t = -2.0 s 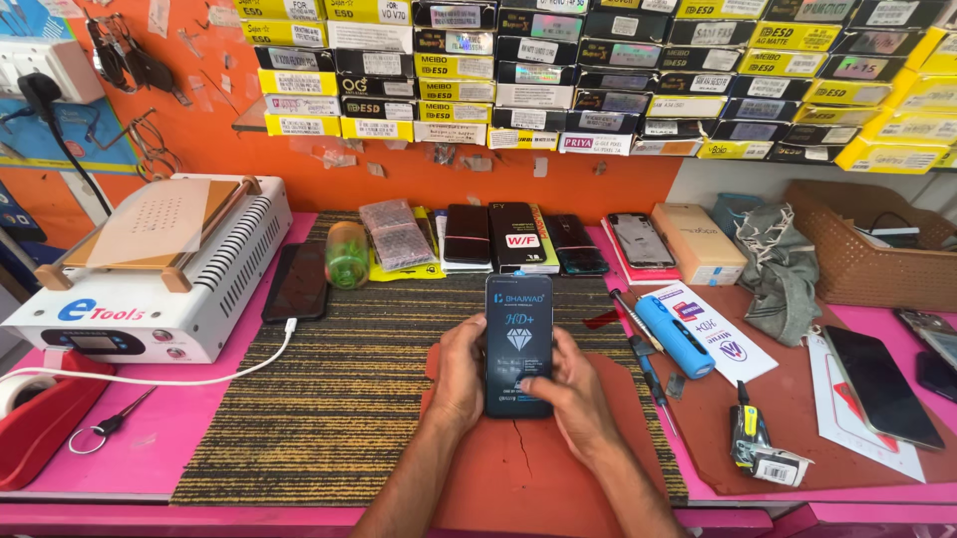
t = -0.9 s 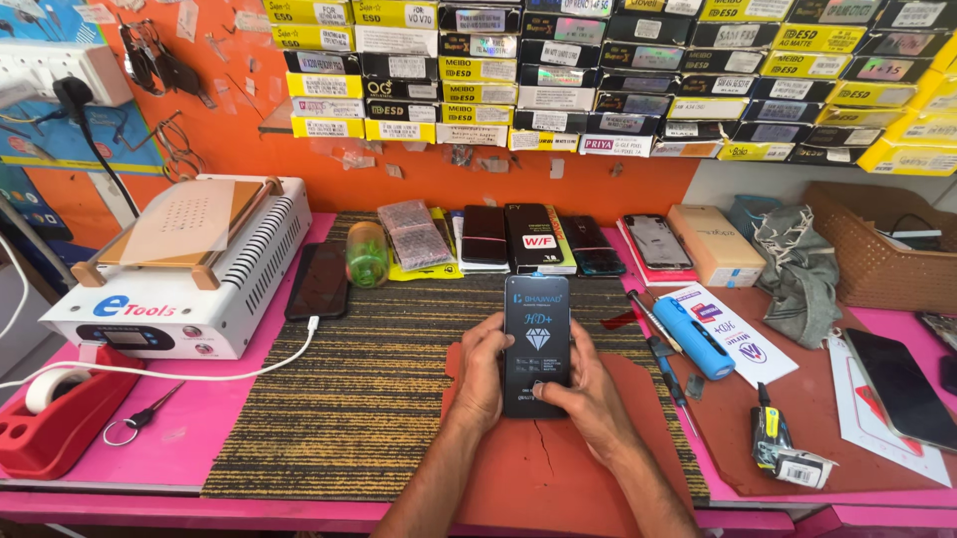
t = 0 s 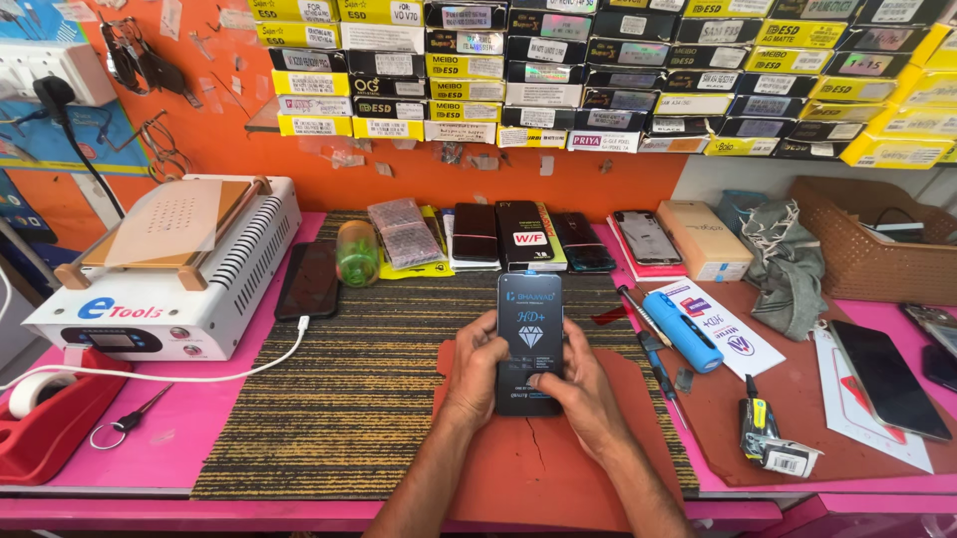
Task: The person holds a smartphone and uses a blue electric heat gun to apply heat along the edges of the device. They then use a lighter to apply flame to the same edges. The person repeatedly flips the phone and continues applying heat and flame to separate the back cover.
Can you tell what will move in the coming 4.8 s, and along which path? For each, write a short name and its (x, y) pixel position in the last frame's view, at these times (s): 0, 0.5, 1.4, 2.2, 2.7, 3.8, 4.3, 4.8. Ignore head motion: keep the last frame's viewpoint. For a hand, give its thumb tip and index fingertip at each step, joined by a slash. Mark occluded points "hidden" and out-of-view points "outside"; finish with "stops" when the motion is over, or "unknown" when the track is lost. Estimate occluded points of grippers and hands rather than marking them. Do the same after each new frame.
left hand: (505, 351)/(527, 324) (505, 347)/(525, 321) (493, 329)/(519, 325) (497, 342)/(523, 323) (499, 342)/(523, 323) (516, 360)/(536, 327) stops
right hand: (536, 381)/(555, 316) (521, 396)/(558, 304) (547, 364)/(567, 329) (515, 408)/(568, 301) (527, 396)/(568, 304) (548, 368)/(546, 335) (554, 369)/(550, 332) (549, 360)/(551, 335)

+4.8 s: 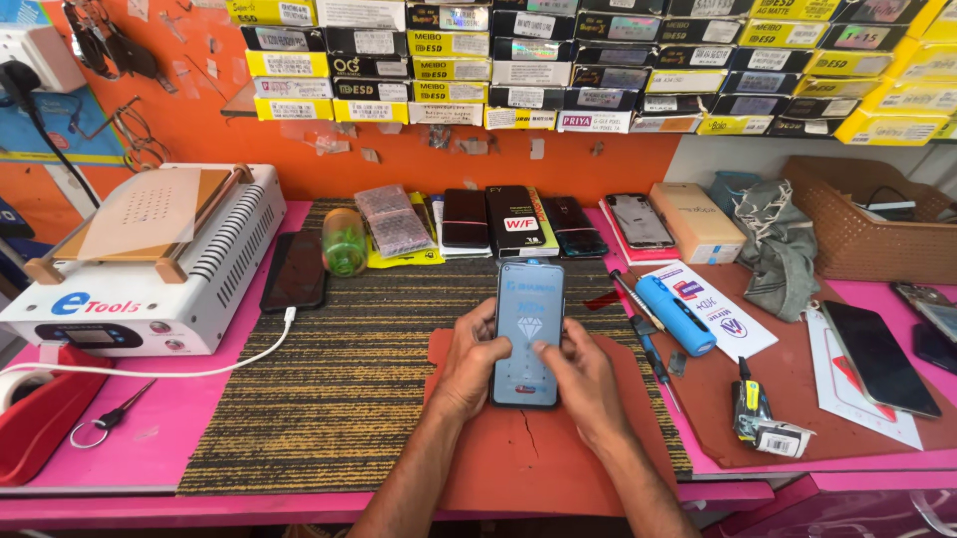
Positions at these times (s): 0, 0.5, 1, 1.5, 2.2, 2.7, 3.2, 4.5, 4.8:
smartphone with loose HD+ screen: (529, 335) (529, 336) (532, 332) (534, 332) (538, 338) (564, 333) (537, 390) (552, 378) (567, 388)
left hand: (509, 346)/(529, 310) (508, 363)/(533, 304) (508, 372)/(534, 296) (503, 372)/(532, 295) (503, 314)/(516, 313) (541, 388)/(506, 310) (508, 426)/(549, 300) (515, 413)/(523, 346) (488, 434)/(487, 341)
right hand: (540, 346)/(542, 321) (547, 351)/(542, 317) (545, 362)/(545, 308) (550, 373)/(545, 305) (553, 349)/(557, 318) (555, 353)/(551, 331) (536, 456)/(526, 344) (597, 441)/(595, 357) (612, 443)/(595, 350)

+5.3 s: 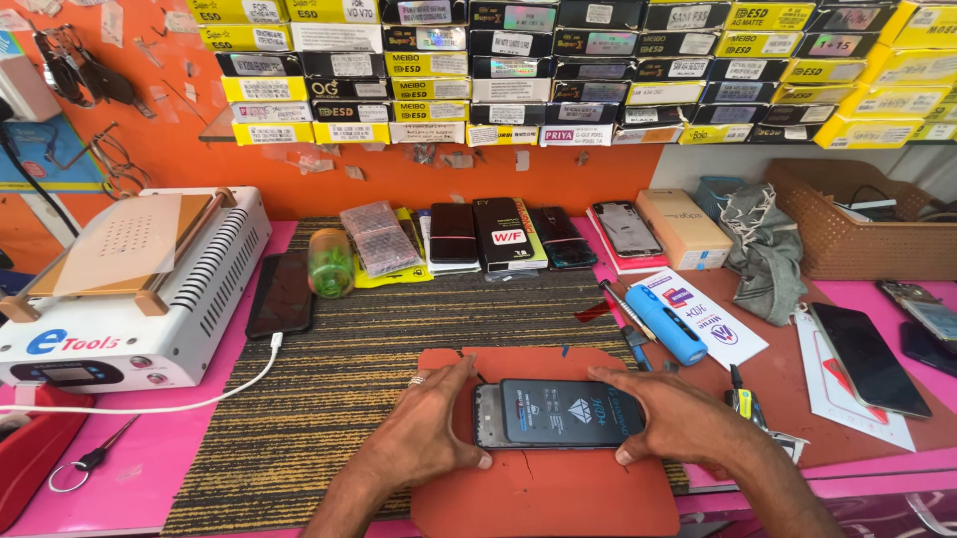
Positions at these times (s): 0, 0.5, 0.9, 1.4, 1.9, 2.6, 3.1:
smartphone with loose HD+ screen: (559, 414) (560, 414) (561, 417) (560, 414) (559, 414) (535, 384) (535, 384)
blue electric tool with thin metal rod: (667, 323) (667, 323) (667, 323) (667, 323) (662, 316) (579, 478) (550, 498)
left hand: (482, 470)/(461, 358) (475, 420)/(480, 392) (470, 386)/(474, 385) (488, 452)/(486, 387) (505, 466)/(483, 349) (489, 375)/(500, 376) (494, 378)/(498, 389)
right hand: (621, 470)/(591, 369) (620, 471)/(591, 368) (621, 474)/(590, 370) (616, 459)/(591, 355) (656, 324)/(671, 302) (596, 444)/(545, 458) (574, 465)/(535, 477)

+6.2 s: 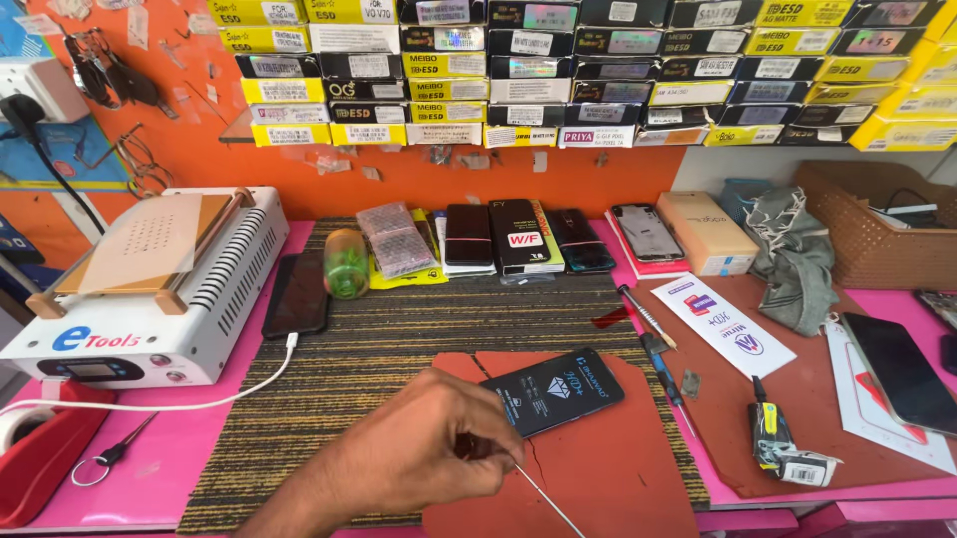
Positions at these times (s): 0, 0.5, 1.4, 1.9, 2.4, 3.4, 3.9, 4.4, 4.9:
smartphone with loose HD+ screen: (549, 393) (549, 393) (549, 397) (550, 395) (576, 392) (562, 397) stops
blue electric tool with thin metal rod: hidden hidden (633, 524) (640, 511) (641, 530) (564, 532) (541, 526) stops
left hand: (493, 465)/(508, 454) (460, 375)/(472, 363) (519, 450)/(492, 344) (524, 446)/(499, 345) (551, 440)/(519, 341) (505, 460)/(450, 343) (500, 455)/(448, 342) stops

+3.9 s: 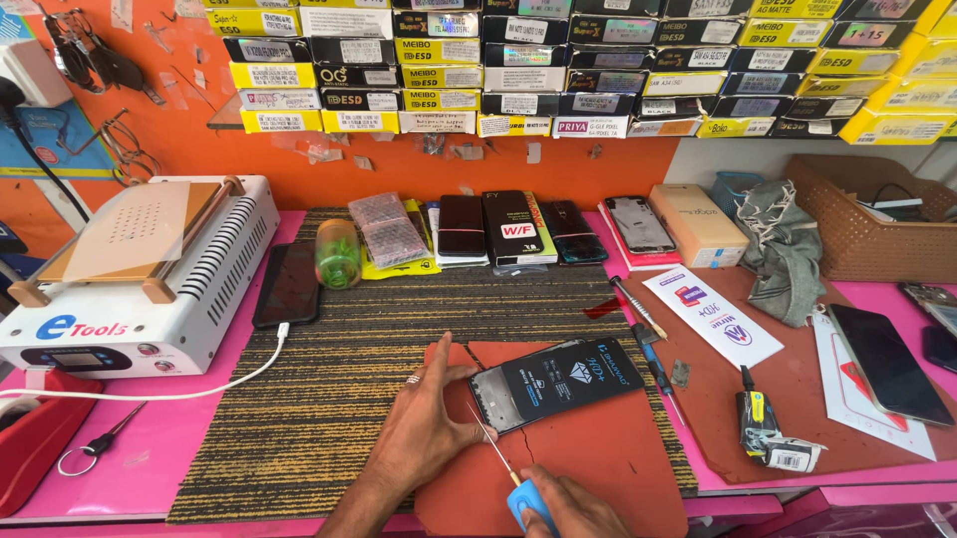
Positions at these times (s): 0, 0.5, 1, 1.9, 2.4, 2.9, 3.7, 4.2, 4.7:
blue electric tool with thin metal rod: (535, 513) (534, 510) (534, 507) (534, 498) (536, 501) (532, 503) (533, 499) stops
right hand: (537, 515)/(538, 462) (533, 507)/(538, 460) (532, 504)/(536, 457) (534, 486)/(533, 441) (536, 489)/(535, 442) (534, 491)/(532, 446) (532, 483)/(525, 437) (526, 476)/(524, 433) (525, 468)/(527, 431)

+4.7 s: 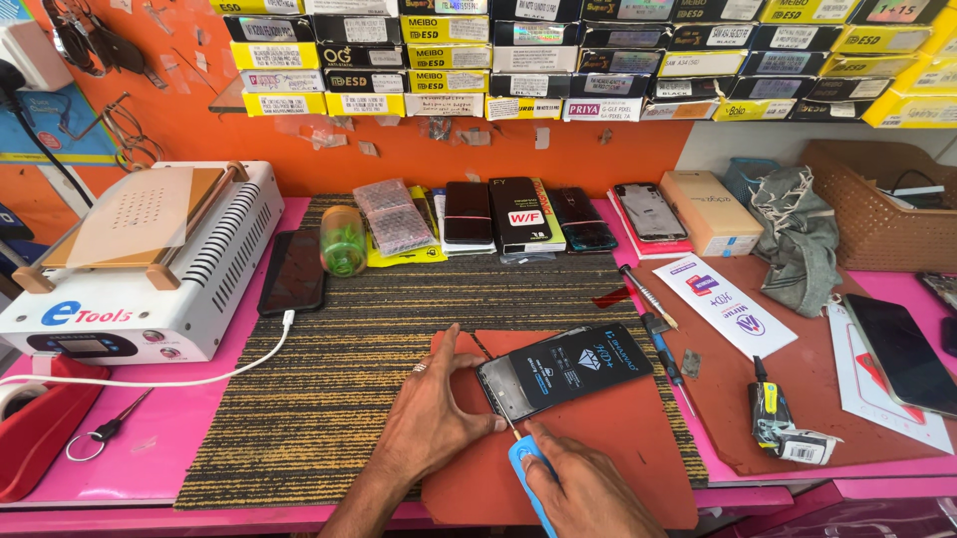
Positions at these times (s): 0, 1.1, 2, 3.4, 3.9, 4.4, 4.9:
smartphone with loose HD+ screen: (562, 371) (564, 371) (563, 372) (535, 335) (525, 328) (506, 312) (491, 318)
blue electric tool with thin metal rod: (535, 481) (535, 493) (533, 494) (613, 495) (609, 504) (594, 493) (596, 510)
left hand: (503, 434)/(450, 321) (506, 433)/(452, 320) (506, 434)/(452, 323) (560, 361)/(513, 296) (528, 321)/(527, 308) (503, 300)/(521, 279) (477, 277)/(509, 284)
right hand: (532, 455)/(533, 418) (538, 480)/(538, 436) (538, 479)/(539, 436) (610, 503)/(600, 446) (603, 510)/(596, 451) (592, 498)/(582, 432) (592, 520)/(586, 462)

